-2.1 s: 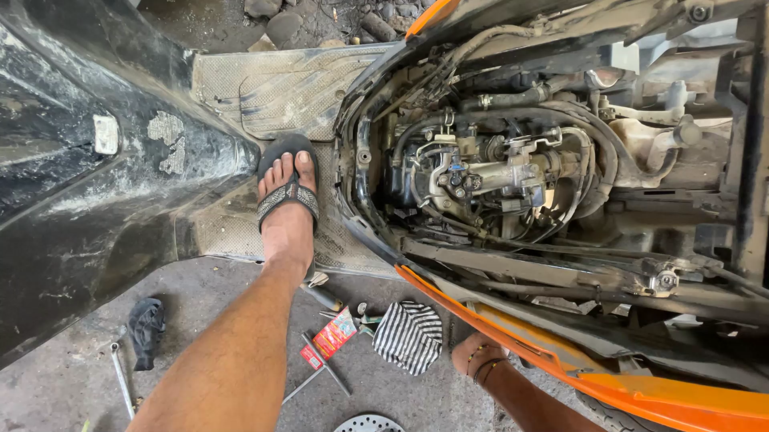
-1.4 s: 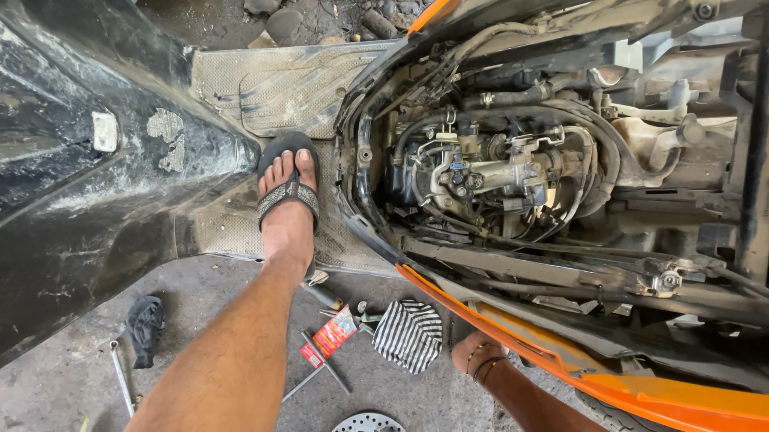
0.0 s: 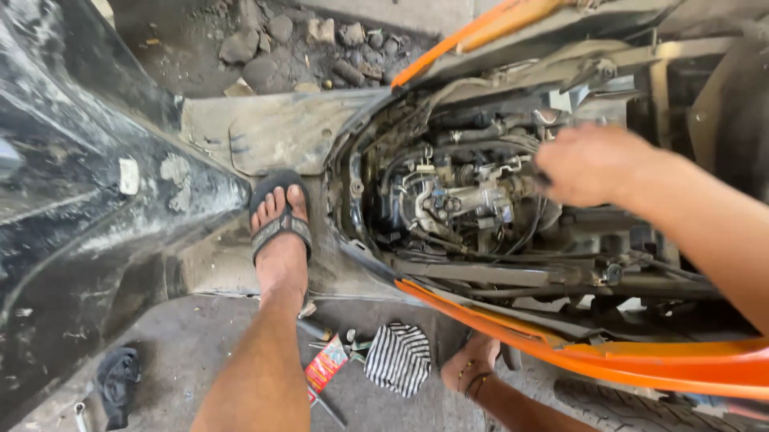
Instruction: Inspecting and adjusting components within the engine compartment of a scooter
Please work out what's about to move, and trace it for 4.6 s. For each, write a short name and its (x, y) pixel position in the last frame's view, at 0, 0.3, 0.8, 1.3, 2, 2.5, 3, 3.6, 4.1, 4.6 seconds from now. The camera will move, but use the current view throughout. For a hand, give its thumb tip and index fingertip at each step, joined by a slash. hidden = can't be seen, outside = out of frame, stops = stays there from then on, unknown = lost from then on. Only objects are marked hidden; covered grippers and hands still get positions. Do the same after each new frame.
right hand: (549, 200)/(560, 184) (520, 217)/(543, 209) (526, 217)/(540, 206) (511, 206)/(541, 206) (515, 212)/(537, 206) (526, 220)/(537, 206) (529, 219)/(538, 205) (517, 214)/(539, 204) (513, 210)/(535, 206) (513, 211)/(531, 205)

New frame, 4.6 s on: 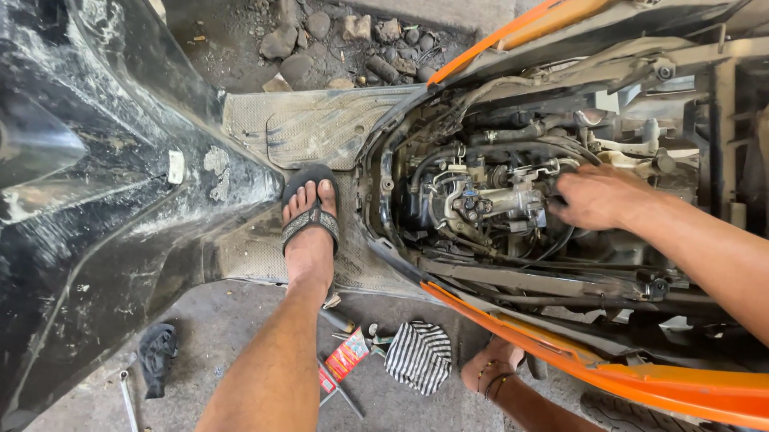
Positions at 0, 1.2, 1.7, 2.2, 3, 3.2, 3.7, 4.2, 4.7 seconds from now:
left hand: (325, 219)/(324, 181) (332, 209)/(323, 178) (327, 217)/(324, 179) (331, 198)/(311, 181) (327, 217)/(324, 179) (326, 217)/(324, 179) (324, 220)/(323, 179) (325, 219)/(323, 180) (326, 213)/(322, 179)
right hand: (550, 215)/(570, 210) (566, 222)/(573, 213) (565, 227)/(580, 220) (568, 222)/(581, 210) (559, 222)/(575, 207) stops

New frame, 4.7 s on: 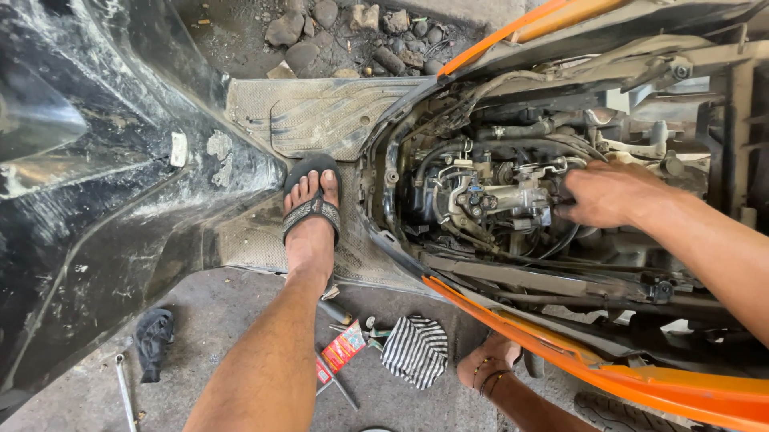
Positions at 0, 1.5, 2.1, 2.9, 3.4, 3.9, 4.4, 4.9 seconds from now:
left hand: (329, 204)/(327, 168) (330, 204)/(328, 170) (332, 187)/(317, 170) (334, 200)/(327, 169) (329, 207)/(327, 170) stops
right hand: (563, 222)/(582, 208) (566, 211)/(586, 202) (581, 223)/(584, 212) (595, 212)/(599, 208) (584, 216)/(589, 204) (582, 215)/(592, 210) (579, 219)/(587, 206) (582, 217)/(582, 204)

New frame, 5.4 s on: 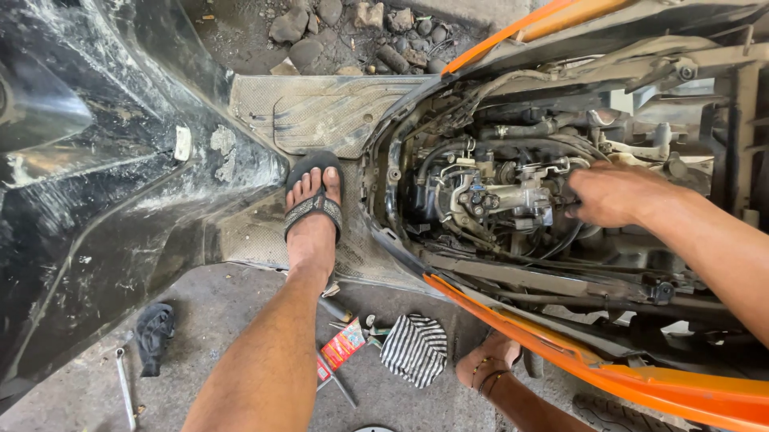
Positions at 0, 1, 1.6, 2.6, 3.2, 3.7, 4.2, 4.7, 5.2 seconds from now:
left hand: (331, 201)/(330, 167) (334, 183)/(319, 169) (336, 193)/(321, 167) (328, 206)/(329, 166) (332, 202)/(329, 166) (329, 204)/(332, 167) (336, 198)/(329, 167) (327, 209)/(329, 168) (336, 194)/(324, 167)
right hand: (577, 222)/(583, 208) (582, 225)/(589, 220) (578, 227)/(589, 222) (583, 219)/(592, 223) (567, 227)/(585, 215) (581, 214)/(585, 214) (575, 226)/(582, 207) stops

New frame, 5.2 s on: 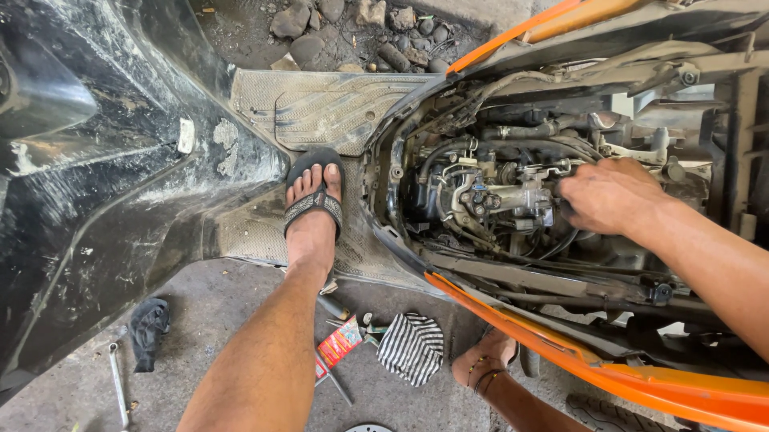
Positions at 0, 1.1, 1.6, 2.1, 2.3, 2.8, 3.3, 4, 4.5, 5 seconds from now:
left hand: (338, 189)/(326, 161) (331, 200)/(332, 162) (328, 204)/(332, 162) (326, 206)/(331, 162) (336, 184)/(325, 160) (336, 185)/(324, 161) (336, 192)/(330, 160) (335, 179)/(319, 162) (336, 191)/(330, 162) (332, 195)/(332, 162)
right hand: (569, 221)/(581, 207) (566, 217)/(583, 208) (568, 218)/(585, 210) (567, 217)/(584, 207) (567, 218)/(587, 210) (567, 220)/(586, 212) (565, 220)/(586, 212) (574, 212)/(592, 204) (579, 201)/(592, 188) (584, 195)/(602, 189)

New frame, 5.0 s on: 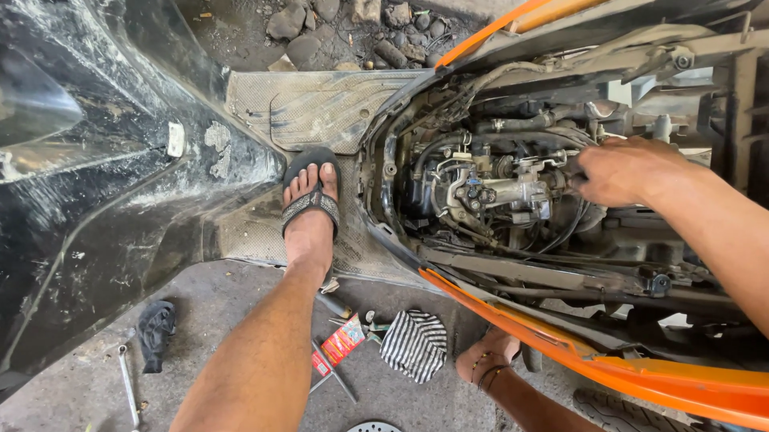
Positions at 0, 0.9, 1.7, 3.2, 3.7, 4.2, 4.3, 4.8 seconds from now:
right hand: (579, 187)/(598, 180) (565, 204)/(573, 189) (558, 207)/(577, 197) (556, 188)/(584, 180) (557, 191)/(585, 184) (561, 193)/(575, 167) (571, 195)/(575, 167) (573, 190)/(578, 169)

